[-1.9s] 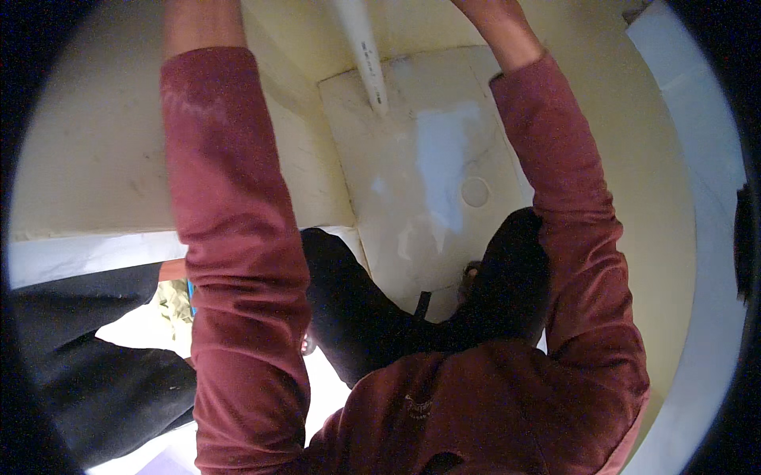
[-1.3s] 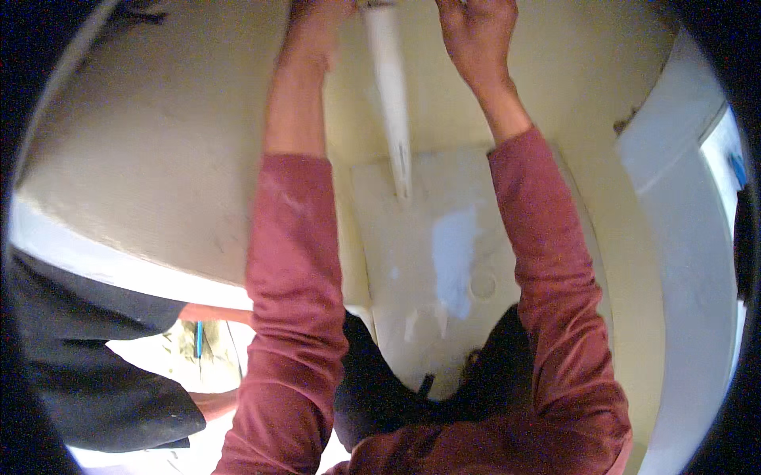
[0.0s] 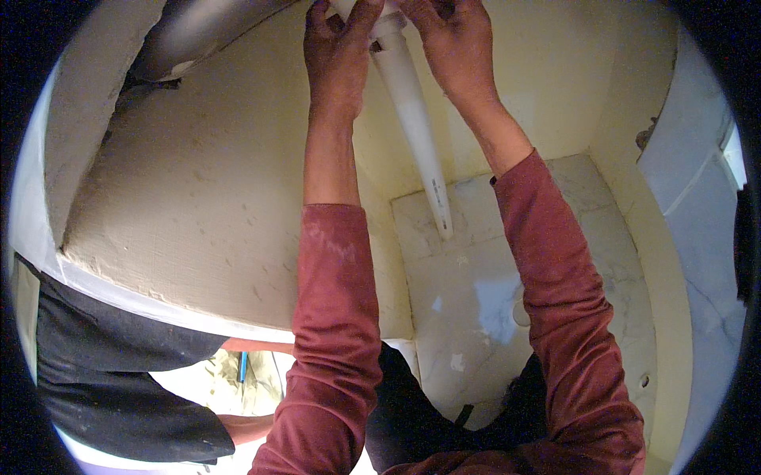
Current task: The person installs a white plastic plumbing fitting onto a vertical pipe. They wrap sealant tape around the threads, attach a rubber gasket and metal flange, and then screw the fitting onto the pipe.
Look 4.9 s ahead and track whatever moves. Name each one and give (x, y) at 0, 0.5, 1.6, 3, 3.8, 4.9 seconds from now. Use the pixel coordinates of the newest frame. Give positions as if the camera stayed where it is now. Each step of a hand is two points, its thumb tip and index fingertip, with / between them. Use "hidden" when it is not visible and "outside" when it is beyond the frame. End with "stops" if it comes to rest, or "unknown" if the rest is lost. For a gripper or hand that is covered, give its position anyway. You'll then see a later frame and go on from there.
white plastic drain fitting: (371, 14) (364, 13) (356, 17) hidden (356, 31) (359, 13)
white plastic locknut ring: (523, 312) (523, 312) (523, 312) (523, 312) (507, 173) (449, 60)
left hand: outside outside (366, 10)/(330, 2) outside outside outside
right hand: outside outside outside (526, 329)/(538, 298) (529, 172)/(519, 170) (483, 47)/(465, 46)

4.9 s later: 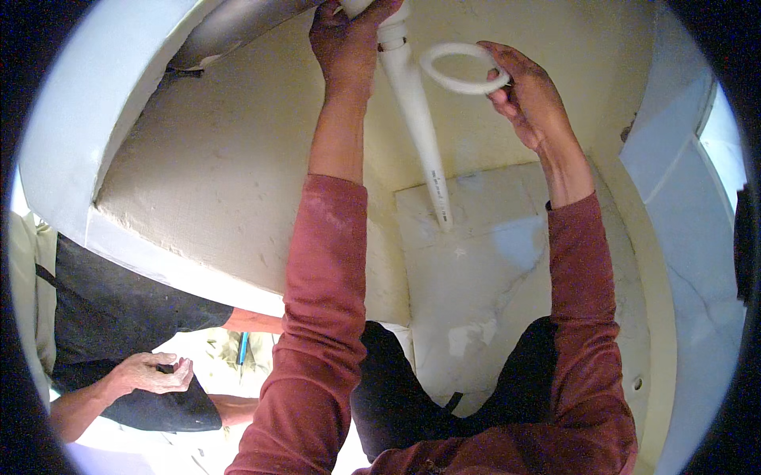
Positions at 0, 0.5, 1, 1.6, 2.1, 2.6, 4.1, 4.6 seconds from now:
white plastic locknut ring: (464, 68) (438, 57) (425, 47) (393, 34) (381, 31) (374, 43) (362, 40) (354, 32)
left hand: outside outside outside outside outside outside (356, 15)/(356, 15) (354, 4)/(346, 2)
right hand: (495, 54)/(478, 51) (479, 56)/(465, 52) (465, 33)/(448, 39) (411, 21)/(399, 20) (406, 10)/(406, 17) (407, 12)/(410, 22) outside/(406, 11) outside

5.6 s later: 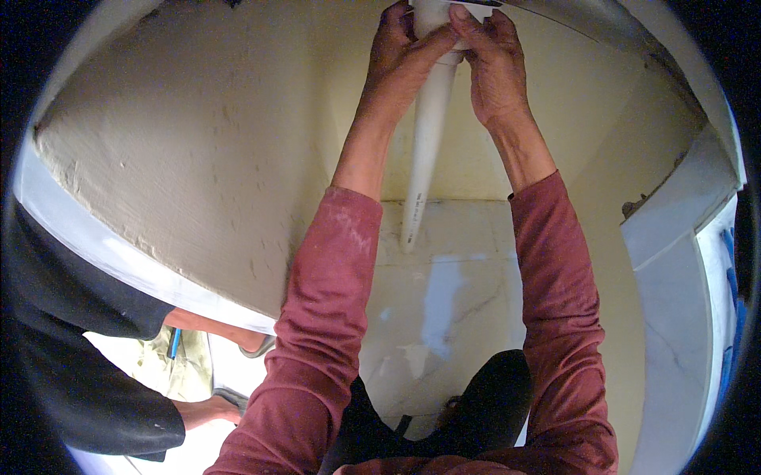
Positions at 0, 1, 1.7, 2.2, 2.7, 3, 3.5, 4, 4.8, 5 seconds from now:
black rubber gasket: (468, 2) (448, 7) hidden hidden hidden hidden hidden hidden outside outside
left hand: (459, 21)/(428, 5) (451, 40)/(401, 10) (447, 38)/(392, 2) (457, 42)/(398, 7) (467, 40)/(431, 15) (469, 36)/(430, 13) (479, 39)/(436, 11) (481, 37)/(439, 12) (465, 37)/(428, 18) (456, 36)/(425, 18)
right hand: (459, 7)/(487, 15) (454, 8)/(473, 7) (443, 4)/(467, 3) (459, 4)/(476, 8) (462, 7)/(479, 13) (465, 7)/(480, 13) (492, 10)/(476, 15) (513, 31)/(517, 28) (479, 18)/(502, 11) (500, 46)/(526, 45)

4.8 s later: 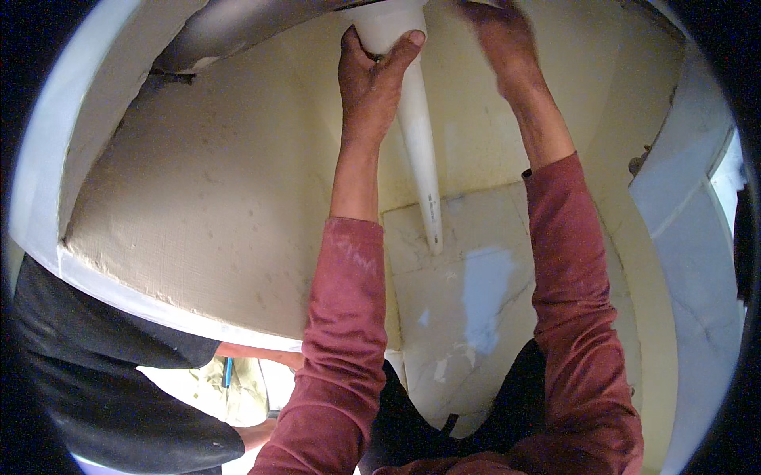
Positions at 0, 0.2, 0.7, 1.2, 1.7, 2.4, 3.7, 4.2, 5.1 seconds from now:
white plastic locknut ring: (383, 8) (383, 8) (383, 8) (397, 19) (392, 6) (393, 13) (396, 16) (403, 15) (414, 13)
left hand: (422, 37)/(386, 26) (416, 38)/(385, 27) (428, 39)/(391, 27) (411, 42)/(381, 23) (425, 36)/(392, 21) (424, 41)/(395, 29) (421, 41)/(394, 25) (417, 44)/(390, 23) (424, 46)/(412, 24)
right hand: (438, 10)/outside (468, 33)/(498, 22) (497, 30)/(510, 24) (357, 25)/(430, 10) outside (383, 10)/outside outside/(386, 2) (350, 11)/outside (370, 18)/outside

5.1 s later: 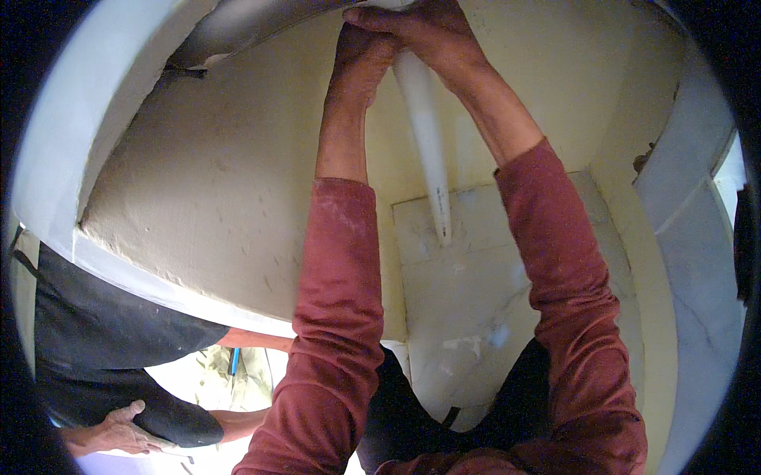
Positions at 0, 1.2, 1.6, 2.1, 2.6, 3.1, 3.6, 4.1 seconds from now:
white plastic locknut ring: (385, 4) (383, 1) (386, 1) (376, 1) outside outside outside outside
left hand: (412, 37)/(401, 17) (413, 24)/(404, 9) (369, 3)/(379, 5) outside (374, 7)/(378, 7) outside (385, 8)/outside (369, 15)/(375, 13)
right hand: (355, 12)/outside (399, 8)/(385, 9) (372, 35)/(367, 11) (370, 38)/(377, 11) (368, 40)/(364, 16) (362, 35)/(373, 14) (370, 36)/(386, 12) (361, 39)/(366, 12)

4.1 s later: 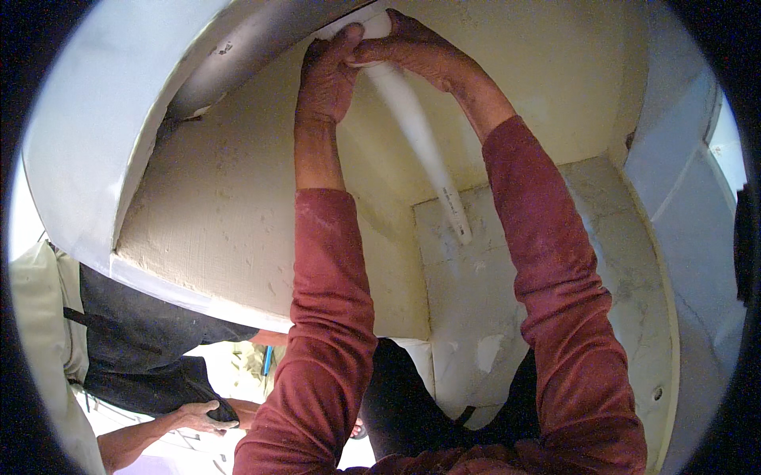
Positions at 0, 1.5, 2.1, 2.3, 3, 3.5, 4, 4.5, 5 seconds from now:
white plastic drain fitting: (369, 27) (383, 27) (372, 31) (373, 27) (374, 28) (377, 28) (371, 36) (372, 31) (368, 44)
white plastic locknut ring: (353, 17) (373, 13) (359, 21) (359, 19) (358, 18) (359, 18) (359, 22) (362, 18) (358, 28)
left hand: (353, 35)/(361, 29) (359, 21)/(371, 11) (348, 36)/(361, 29) (353, 31)/(362, 24) (355, 30)/(368, 29) (398, 21)/(373, 11) (392, 49)/(353, 28) (409, 43)/(383, 24) (405, 49)/(375, 21)
right hand: (347, 61)/(352, 31) (366, 59)/(360, 32) (348, 62)/(352, 32) (351, 61)/(354, 29) (351, 63)/(356, 27) (362, 56)/(374, 27) outside/(378, 7) outside/(412, 1) (384, 11)/(370, 8)

